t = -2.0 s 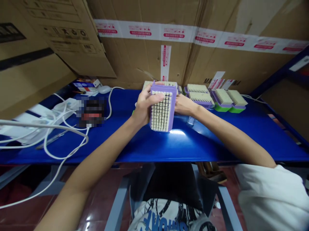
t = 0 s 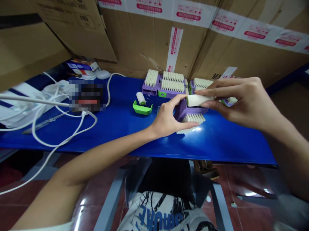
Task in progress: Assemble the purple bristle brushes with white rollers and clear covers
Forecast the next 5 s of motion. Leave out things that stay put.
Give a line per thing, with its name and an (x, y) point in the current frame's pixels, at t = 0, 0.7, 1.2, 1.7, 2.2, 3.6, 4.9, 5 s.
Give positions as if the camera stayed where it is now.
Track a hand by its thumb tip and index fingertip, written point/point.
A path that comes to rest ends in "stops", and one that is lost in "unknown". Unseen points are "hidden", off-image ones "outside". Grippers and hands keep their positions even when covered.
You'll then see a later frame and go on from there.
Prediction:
white roller: (199, 100) (199, 101) (201, 103) (195, 100) (196, 100) (193, 95) stops
clear plastic cover: (201, 119) (201, 119) (201, 119) (201, 119) (201, 119) (201, 119) (193, 96) (194, 97)
left hand: (201, 126)/(190, 99) (204, 109)/(209, 96) (205, 114)/(214, 100) (201, 107)/(212, 97) (199, 107)/(208, 99) (189, 105)/(190, 79) (188, 110)/(185, 86) (188, 110)/(185, 86)
right hand: (203, 103)/(193, 100) (195, 109)/(201, 99) (192, 111)/(201, 103) (192, 109)/(202, 103) (190, 112)/(199, 101) (209, 98)/(201, 93) (208, 97)/(180, 87) (210, 97)/(182, 86)

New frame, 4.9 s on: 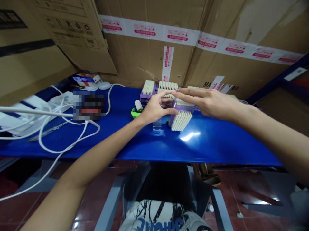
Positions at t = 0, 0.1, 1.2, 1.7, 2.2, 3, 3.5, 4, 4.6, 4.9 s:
purple bristle brush: (181, 117) (181, 118) (124, 67) (133, 80) (140, 91) (144, 93) (148, 93) hidden hidden hidden
purple bristle brush: (148, 91) (148, 91) hidden (145, 95) (168, 69) (204, 89) (192, 96) (174, 92) (150, 71) (153, 74)
green end cap with spring: (136, 114) (136, 114) (136, 114) (136, 114) (136, 114) (136, 114) (136, 114) (136, 114) (167, 120) (192, 114)
left hand: (180, 115)/(178, 94) (181, 115)/(178, 94) (133, 76)/(121, 70) unknown

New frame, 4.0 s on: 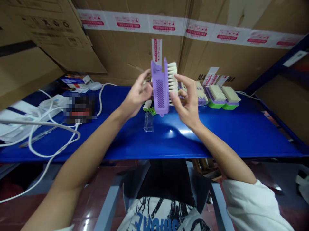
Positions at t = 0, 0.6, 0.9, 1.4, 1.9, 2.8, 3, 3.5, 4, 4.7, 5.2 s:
purple bristle brush: (163, 87) (135, 66) (139, 69) (161, 94) (153, 93) (165, 101) (168, 105) (160, 95) (163, 99) (163, 101) (164, 103)
green end cap with spring: (152, 111) (159, 117) (183, 109) (200, 89) (213, 87) (191, 100) (190, 102) (187, 98) (186, 102) (186, 104) (187, 107)
left hand: (156, 81)/(154, 72) (120, 58)/(137, 58) (125, 64)/(142, 68) (149, 89)/(161, 89) (139, 85)/(154, 83) (155, 88)/(158, 95) (159, 89)/(161, 100) (149, 82)/(157, 90) (152, 84)/(160, 90) (155, 86)/(159, 95) (156, 86)/(159, 96)

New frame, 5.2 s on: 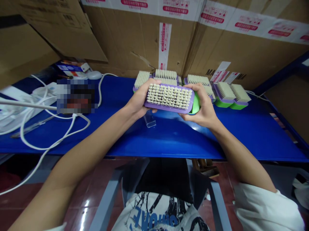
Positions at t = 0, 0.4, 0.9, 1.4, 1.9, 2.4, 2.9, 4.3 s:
purple bristle brush: (169, 98) (169, 97) (172, 100) (179, 100) (176, 100) (173, 102) (177, 106) (176, 110)
white roller: (152, 102) (152, 102) (152, 102) (152, 102) (153, 97) (169, 82) (176, 86) (182, 92)
green end cap with spring: (195, 104) (192, 105) (179, 111) (168, 117) (167, 115) hidden hidden (163, 120)
left hand: (163, 78)/(164, 90) (160, 71)/(166, 88) (166, 78)/(170, 90) (168, 87)/(168, 85) (153, 102)/(150, 98) (170, 85)/(170, 78) (177, 92)/(179, 79) (182, 105)/(171, 86)
right hand: (176, 117)/(181, 88) (172, 117)/(183, 77) (171, 125)/(202, 64) (172, 117)/(181, 81) (167, 119)/(185, 79) (169, 116)/(179, 82) (172, 112)/(183, 77) (180, 97)/(178, 92)

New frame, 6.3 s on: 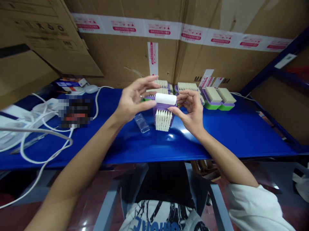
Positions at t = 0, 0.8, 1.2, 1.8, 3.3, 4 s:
purple bristle brush: (164, 116) (166, 111) (162, 108) (162, 110) (162, 111) (163, 113)
white roller: (166, 99) (167, 94) (164, 92) (165, 93) stops
clear plastic cover: (142, 123) (142, 123) (147, 131) (162, 105) (165, 94) (166, 96)
right hand: (167, 108)/(179, 95) (143, 137)/(136, 128) (151, 139)/(144, 136) (177, 106)/(164, 95) (167, 104)/(164, 85) (168, 107)/(164, 88)

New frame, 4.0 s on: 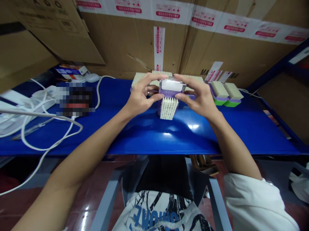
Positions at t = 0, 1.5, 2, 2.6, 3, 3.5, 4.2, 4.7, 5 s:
purple bristle brush: (138, 81) (138, 81) (144, 73) (144, 77) (142, 79) (140, 85) stops
purple bristle brush: (168, 105) hidden (123, 83) (125, 84) (124, 85) (125, 84) (122, 84) (123, 82) (124, 81)
right hand: (174, 98)/(171, 78) (248, 88)/(247, 81) (221, 110)/(244, 85) (219, 106)/(235, 87) (219, 105)/(233, 89) (216, 102)/(232, 89) (220, 107)/(231, 87) unknown

